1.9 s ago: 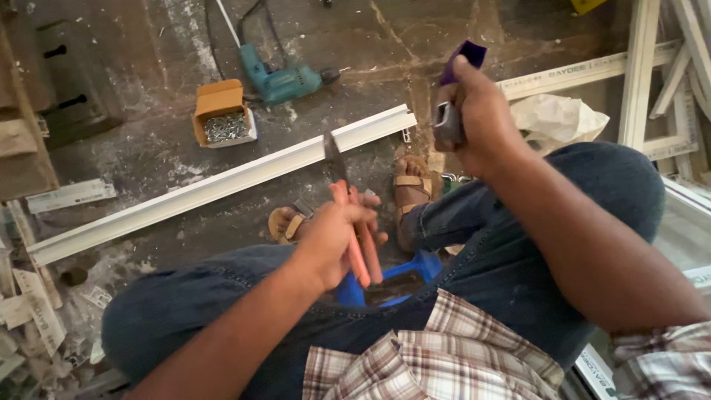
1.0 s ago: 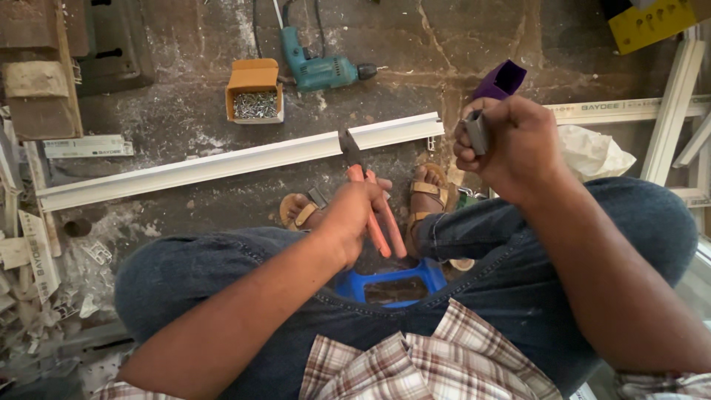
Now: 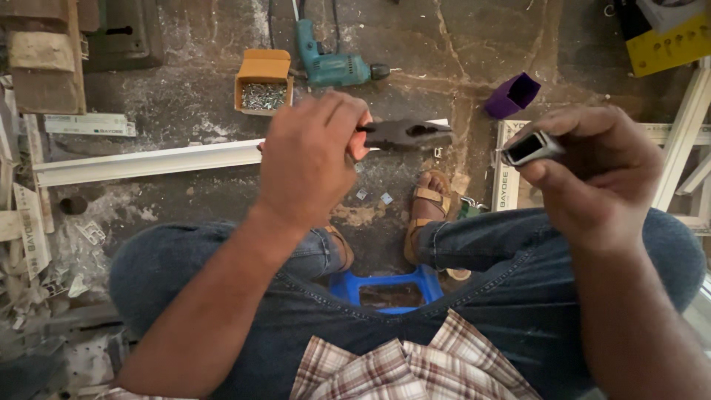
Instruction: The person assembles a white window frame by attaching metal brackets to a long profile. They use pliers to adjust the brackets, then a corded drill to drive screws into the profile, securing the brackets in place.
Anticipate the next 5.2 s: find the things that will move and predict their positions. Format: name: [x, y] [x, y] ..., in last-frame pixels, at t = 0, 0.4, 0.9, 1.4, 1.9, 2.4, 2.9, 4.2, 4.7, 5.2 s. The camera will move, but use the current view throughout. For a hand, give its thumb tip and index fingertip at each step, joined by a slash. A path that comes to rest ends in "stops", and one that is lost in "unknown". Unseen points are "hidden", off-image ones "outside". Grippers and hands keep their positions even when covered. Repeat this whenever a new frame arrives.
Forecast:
orange-handled pliers: [383, 134] [402, 146] [405, 154] [407, 155] [407, 158] [399, 168] [416, 187] [391, 156] [307, 148] [134, 192]
grey rectangular metal bracket: [531, 149] [522, 159] [507, 158] [502, 160] [500, 162] [487, 173] [486, 194] hidden hidden hidden
left hand: [362, 133]/[362, 118] [372, 145]/[383, 114] [377, 151]/[382, 123] [377, 153]/[381, 131] [377, 158]/[381, 122] [373, 174]/[369, 155] [397, 192]/[389, 179] [392, 187]/[388, 198] [281, 120]/[277, 114] [140, 195]/[149, 197]
right hand: [538, 161]/[548, 131] [522, 170]/[527, 145] [510, 168]/[513, 142] [499, 171]/[507, 141] [493, 173]/[498, 142] [480, 180]/[481, 157] [491, 160]/[500, 183] [497, 110]/[460, 143] [463, 119]/[451, 135] [391, 219]/[379, 216]

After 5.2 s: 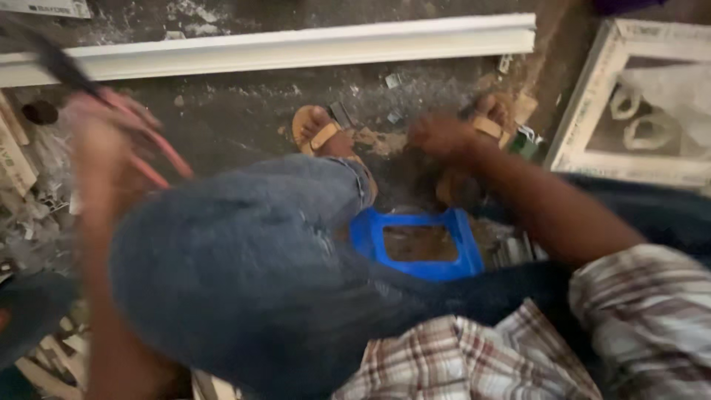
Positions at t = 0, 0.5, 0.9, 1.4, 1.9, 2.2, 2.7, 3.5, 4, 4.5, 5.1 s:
orange-handled pliers: [106, 109] [241, 151] [231, 144] hidden hidden hidden hidden hidden hidden hidden hidden
grey rectangular metal bracket: hidden [427, 136] [420, 106] [613, 139] [595, 132] [570, 107] [554, 110] [589, 149] [573, 167] [574, 177] [605, 135]
left hand: [116, 108]/[128, 110] [246, 152]/[245, 162] [175, 95]/[182, 92] [557, 257]/[563, 151] [590, 203]/[627, 109] [565, 173]/[596, 93] [555, 180]/[643, 105] [563, 167]/[600, 100] [562, 175]/[591, 121] [543, 170]/[569, 133] [572, 196]/[598, 105]
right hand: [425, 148]/[411, 142] [418, 165]/[408, 151] [419, 103]/[413, 87] [689, 148]/[671, 62] [623, 134]/[605, 66] [574, 124]/[568, 51] [565, 121]/[546, 74] [579, 191]/[659, 110] [553, 196]/[597, 143] [548, 208]/[587, 152] [584, 176]/[627, 105]

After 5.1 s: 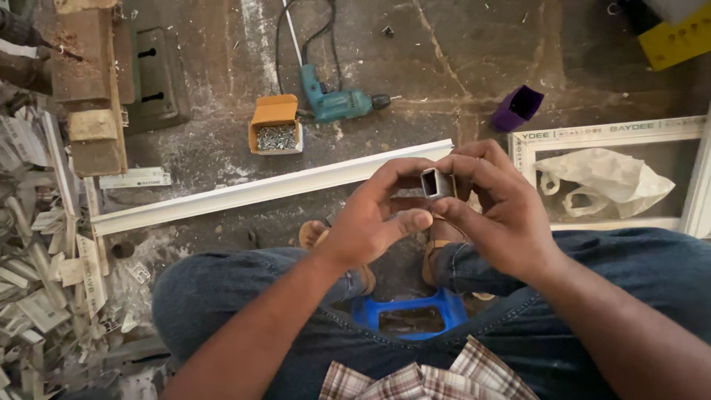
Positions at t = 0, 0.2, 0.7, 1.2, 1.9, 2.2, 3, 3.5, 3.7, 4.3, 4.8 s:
grey rectangular metal bracket: [435, 183] [429, 186] [416, 183] [417, 185] [395, 183] [381, 179] [371, 188] [402, 188] [409, 190] [412, 204] [423, 199]
left hand: [427, 218]/[430, 170] [423, 213]/[425, 179] [417, 185]/[416, 191] [411, 177]/[422, 175] [395, 186]/[396, 185] [384, 188]/[383, 184] [365, 181]/[376, 185] [405, 209]/[400, 175] [409, 212]/[403, 176] [414, 227]/[411, 187] [424, 224]/[407, 184]
right hand: [440, 209]/[438, 166] [434, 212]/[434, 173] [425, 203]/[423, 179] [428, 179]/[411, 166] [404, 182]/[394, 172] [392, 187]/[382, 174] [390, 194]/[388, 180] [426, 181]/[421, 179] [477, 152]/[437, 173] [443, 221]/[430, 179] [449, 205]/[442, 173]

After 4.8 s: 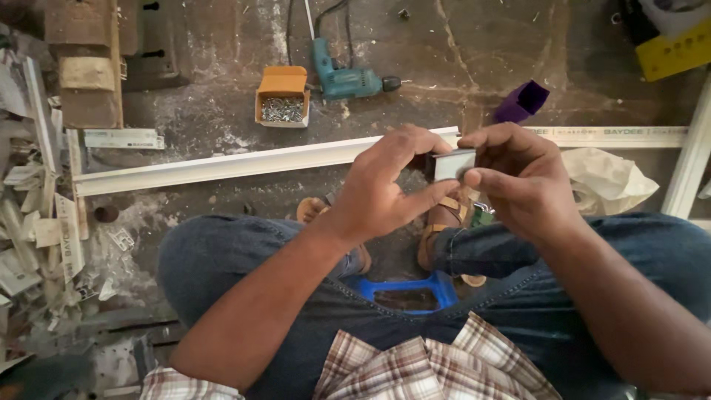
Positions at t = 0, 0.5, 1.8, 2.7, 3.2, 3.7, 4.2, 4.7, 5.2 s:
grey rectangular metal bracket: [452, 166] hidden [465, 147] stops
left hand: [454, 189]/[443, 146] [404, 190]/[389, 124] [352, 190]/[352, 162] [345, 192]/[337, 156] stops

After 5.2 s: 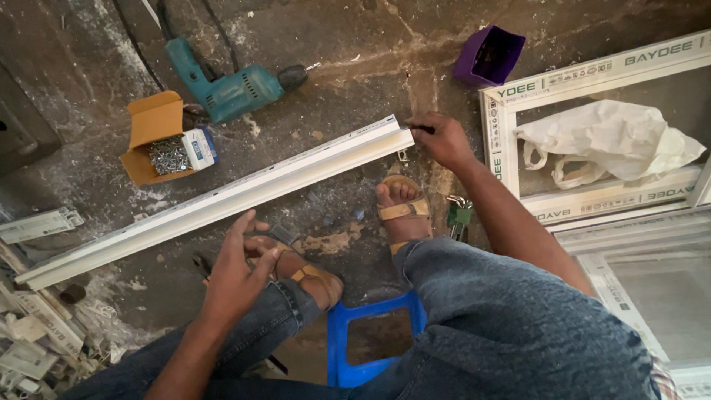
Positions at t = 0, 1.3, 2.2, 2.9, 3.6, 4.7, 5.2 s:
left hand: [273, 253]/[251, 211] [275, 252]/[252, 212] [276, 254]/[256, 211] [275, 254]/[254, 212] [280, 252]/[266, 213] [212, 332]/[190, 334] outside
right hand: [407, 130]/[400, 115] [406, 129]/[398, 116] [404, 126]/[397, 107] [402, 127]/[393, 116] [412, 123]/[409, 106] outside unknown

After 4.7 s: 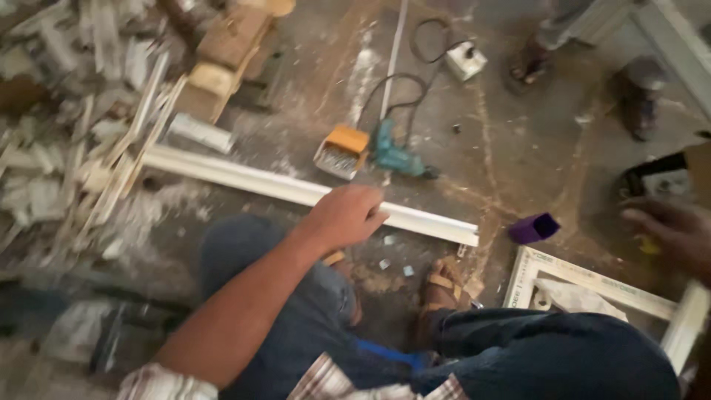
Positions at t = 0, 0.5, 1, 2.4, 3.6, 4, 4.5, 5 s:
tape measure: hidden hidden hidden hidden [691, 150] [696, 125] hidden hidden
left hand: [388, 214]/[371, 209] [181, 324]/[168, 322] outside [172, 166]/[157, 153] [385, 223]/[385, 201] [369, 232]/[365, 214] [376, 233]/[370, 216] [369, 211]/[358, 194]

